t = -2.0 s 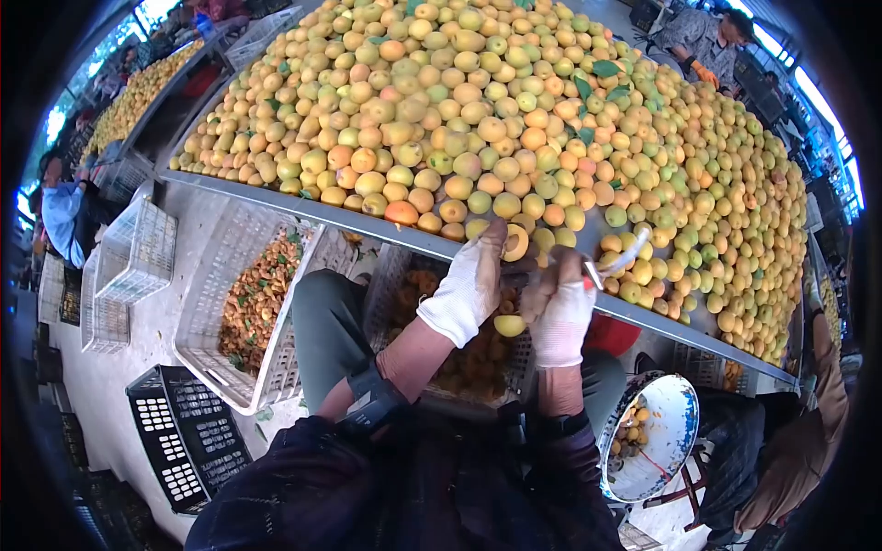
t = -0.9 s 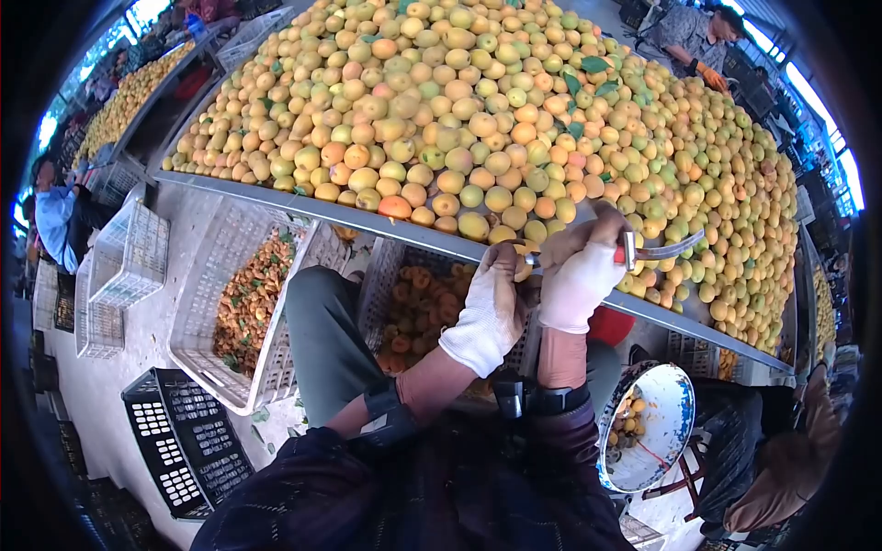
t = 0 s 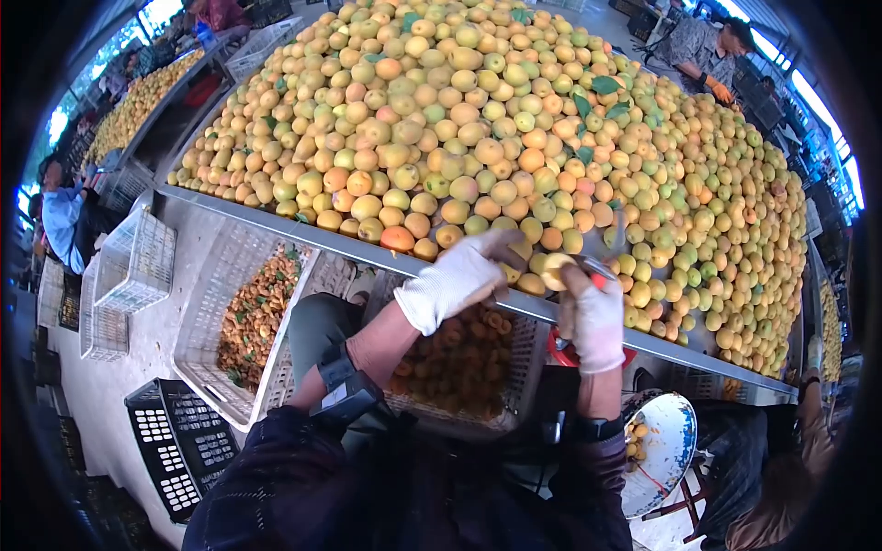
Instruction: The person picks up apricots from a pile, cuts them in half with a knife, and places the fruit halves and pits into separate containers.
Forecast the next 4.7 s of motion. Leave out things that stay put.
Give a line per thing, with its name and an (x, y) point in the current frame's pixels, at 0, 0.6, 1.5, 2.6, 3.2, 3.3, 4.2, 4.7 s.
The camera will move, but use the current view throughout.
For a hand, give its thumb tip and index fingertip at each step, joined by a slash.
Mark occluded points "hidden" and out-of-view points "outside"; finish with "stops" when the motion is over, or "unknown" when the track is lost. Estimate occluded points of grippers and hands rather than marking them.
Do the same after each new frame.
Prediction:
curved knife with red handle: (601, 271) (624, 336) (610, 358) (579, 348) (567, 362) (566, 359) (618, 344) (670, 327)
yellow apricot: hidden hidden (551, 303) (559, 321) (563, 336) (566, 333) (546, 341) (551, 342)
left hand: (502, 273)/(517, 236) (515, 277)/(541, 274) (526, 309)/(555, 287) (532, 324)/(569, 311) (560, 349)/(573, 323) (554, 351)/(575, 325) (549, 349)/(563, 331) (538, 321)/(565, 338)
right hand: (558, 277)/(551, 275) (592, 335)/(587, 323) (577, 371)/(599, 324) (562, 367)/(588, 327) (557, 378)/(549, 355) (556, 376)/(550, 356) (605, 366)/(591, 352) (647, 315)/(643, 297)

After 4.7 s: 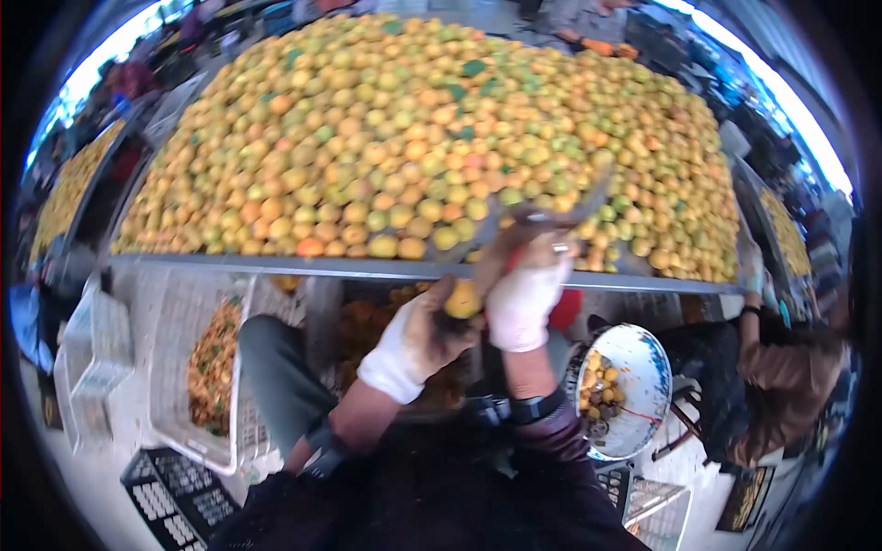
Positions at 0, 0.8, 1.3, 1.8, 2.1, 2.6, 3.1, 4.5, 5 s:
curved knife with red handle: (551, 237) (471, 256) (498, 243) (512, 219) (481, 181) (481, 271) (503, 258) (473, 302) (480, 315)
yellow apricot: (463, 298) (419, 273) (441, 289) (439, 259) (412, 224) (428, 297) hidden hidden hidden
small yellow-green apricot: hidden hidden hidden hidden hidden hidden (469, 253) (451, 279) (457, 289)
left hand: (437, 277)/(469, 287) (410, 265)/(412, 261) (418, 270)/(430, 271) (411, 238)/(431, 251) (414, 226)/(418, 210) (420, 237)/(417, 206) (465, 280)/(468, 229) (422, 275)/(455, 271) (447, 290)/(456, 275)
right hand: (520, 231)/(517, 220) (450, 242)/(436, 245) (468, 222)/(464, 214) (507, 188)/(484, 189) (458, 185)/(452, 180) (463, 273)/(464, 282) (476, 264)/(472, 260) (458, 318)/(472, 288) (468, 330)/(474, 311)

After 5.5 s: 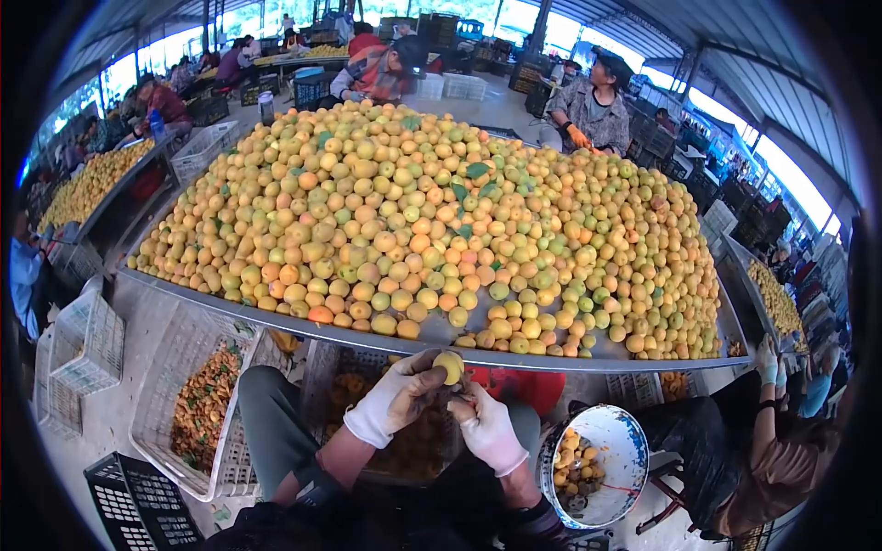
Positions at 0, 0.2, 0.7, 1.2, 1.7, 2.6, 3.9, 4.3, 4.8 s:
curved knife with red handle: (462, 393) (466, 393) (477, 398) (545, 331) (538, 309) (520, 315) (471, 342) (497, 329) (509, 293)
small yellow-green apricot: (448, 366) (452, 373) (448, 381) (460, 383) (455, 354) (440, 348) (406, 346) (423, 351) (436, 323)
left hand: (443, 375)/(454, 360) (451, 386)/(464, 365) (446, 398)/(462, 374) (450, 360)/(469, 372) (457, 354)/(466, 346) (435, 338)/(441, 334) (394, 323)/(409, 331) (408, 333)/(424, 337) (424, 304)/(431, 310)
right hand: (453, 404)/(459, 386) (453, 402)/(452, 391) (474, 410)/(474, 402) (540, 321)/(525, 307) (543, 299)/(517, 291) (504, 294)/(485, 289) (451, 327)/(446, 326) (476, 305)/(472, 296) (495, 270)/(480, 267)

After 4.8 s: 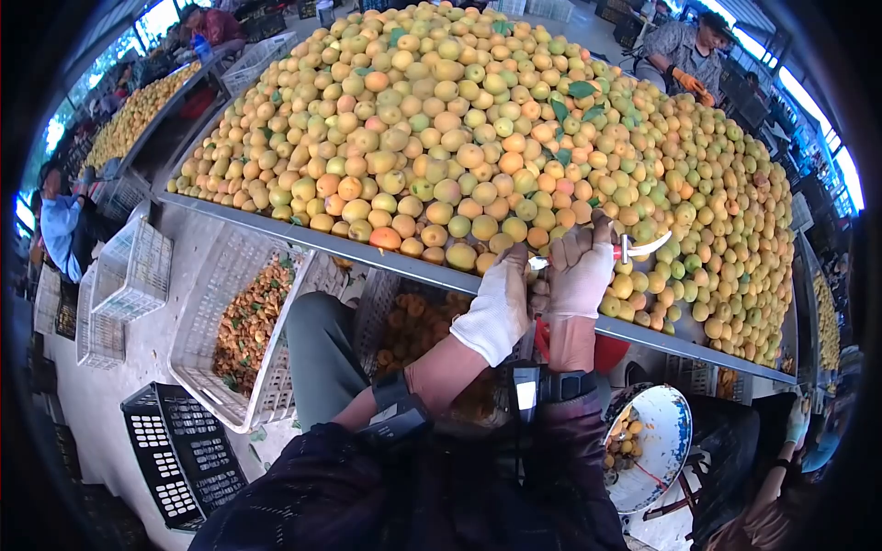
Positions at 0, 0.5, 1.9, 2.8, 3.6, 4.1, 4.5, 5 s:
curved knife with red handle: (622, 251) (554, 240) (556, 318) (538, 331) (546, 345) (542, 365) stops
large yellow apricot: (462, 256) (462, 256) (525, 299) (521, 311) (531, 329) (520, 346) (525, 342) (514, 342)
left hand: (517, 243)/(524, 252) (531, 261)/(537, 226) (519, 297)/(533, 278) (496, 295)/(532, 306) (544, 356)/(548, 324) (515, 361)/(533, 336) (507, 356)/(536, 329) (506, 355)/(524, 329)
right hand: (610, 219)/(591, 209) (530, 249)/(530, 242) (525, 322)/(540, 286) (526, 352)/(536, 329) (533, 359)/(524, 340) (530, 374)/(531, 357) (523, 375)/(521, 359) (522, 375)/(520, 358)

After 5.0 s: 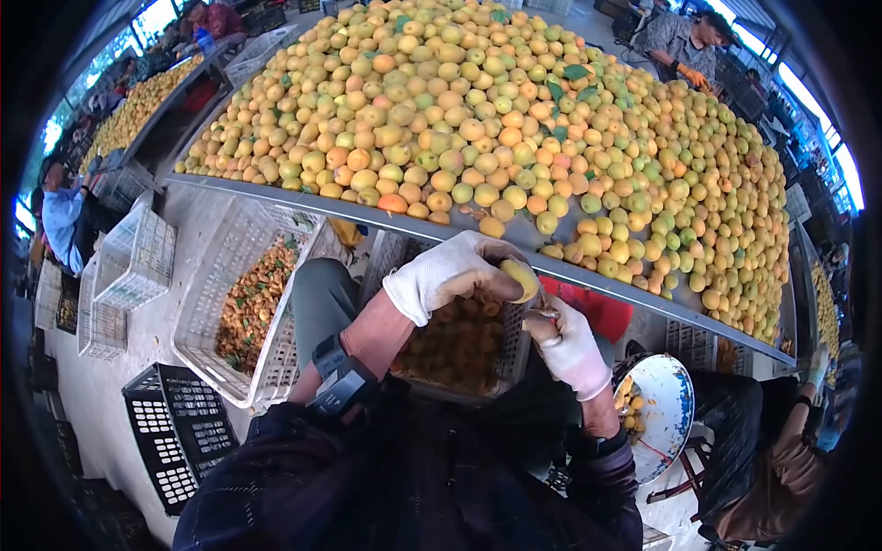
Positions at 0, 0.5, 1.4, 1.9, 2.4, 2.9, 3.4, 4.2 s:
curved knife with red handle: (540, 310) (535, 300) (654, 264) (643, 241) (621, 246) (582, 244) (632, 253) (652, 258)
large yellow apricot: (518, 280) (518, 274) (538, 302) (544, 292) (522, 272) (485, 248) (478, 194) (512, 256)
left hand: (512, 292)/(527, 274) (506, 281)/(522, 268) (528, 269)/(551, 284) (545, 263)/(562, 283) (520, 240)/(529, 246) (473, 223)/(498, 233) (483, 176)/(486, 176) (496, 226)/(523, 240)
right hand: (527, 321)/(524, 307) (517, 315)/(509, 307) (654, 248)/(633, 231) (661, 230)/(631, 221) (599, 214)/(581, 208) (558, 219)/(551, 219) (626, 220)/(609, 215) (642, 223)/(622, 214)

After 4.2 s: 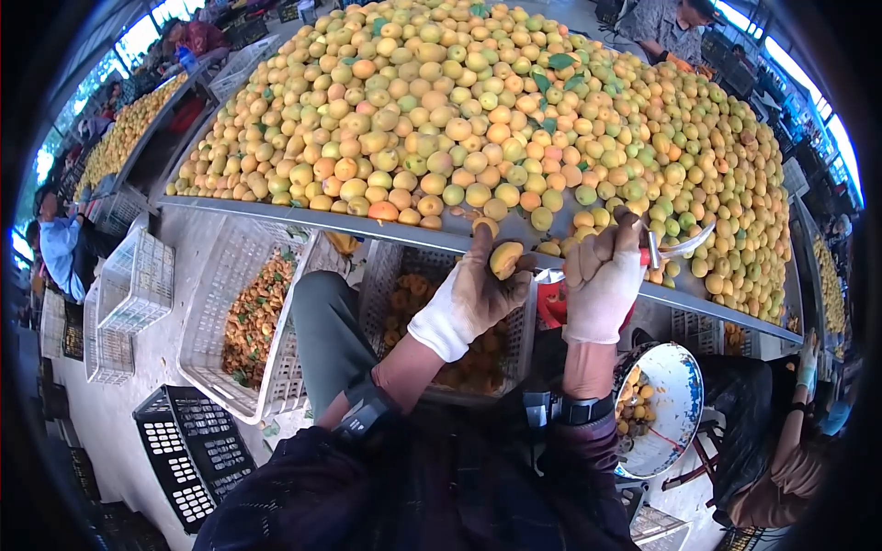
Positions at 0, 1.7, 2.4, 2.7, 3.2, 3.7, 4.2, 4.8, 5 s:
curved knife with red handle: (650, 253) (577, 227) (516, 292) (601, 287) (663, 298) (602, 267) (561, 296) (600, 300) (597, 301)
large yellow apricot: (506, 259) hidden (455, 221) (472, 277) hidden hidden hidden hidden hidden
round yellow apricot: hidden hidden hidden hidden hidden (571, 243) (537, 248) (555, 279) (557, 273)
left hand: (487, 229)/(516, 241) (514, 226)/(527, 235) (450, 194)/(472, 213) (486, 298)/(475, 281) (594, 242)/(593, 223) (562, 225)/(575, 230) (495, 228)/(546, 233) (554, 299)/(559, 243) (537, 287)/(548, 255)
right hand: (638, 218)/(616, 209) (545, 201)/(544, 195) (490, 300)/(488, 286) (575, 288)/(568, 278) (644, 289)/(634, 281) (572, 269)/(579, 236) (554, 313)/(564, 288) (557, 309)/(569, 265) (558, 308)/(582, 264)

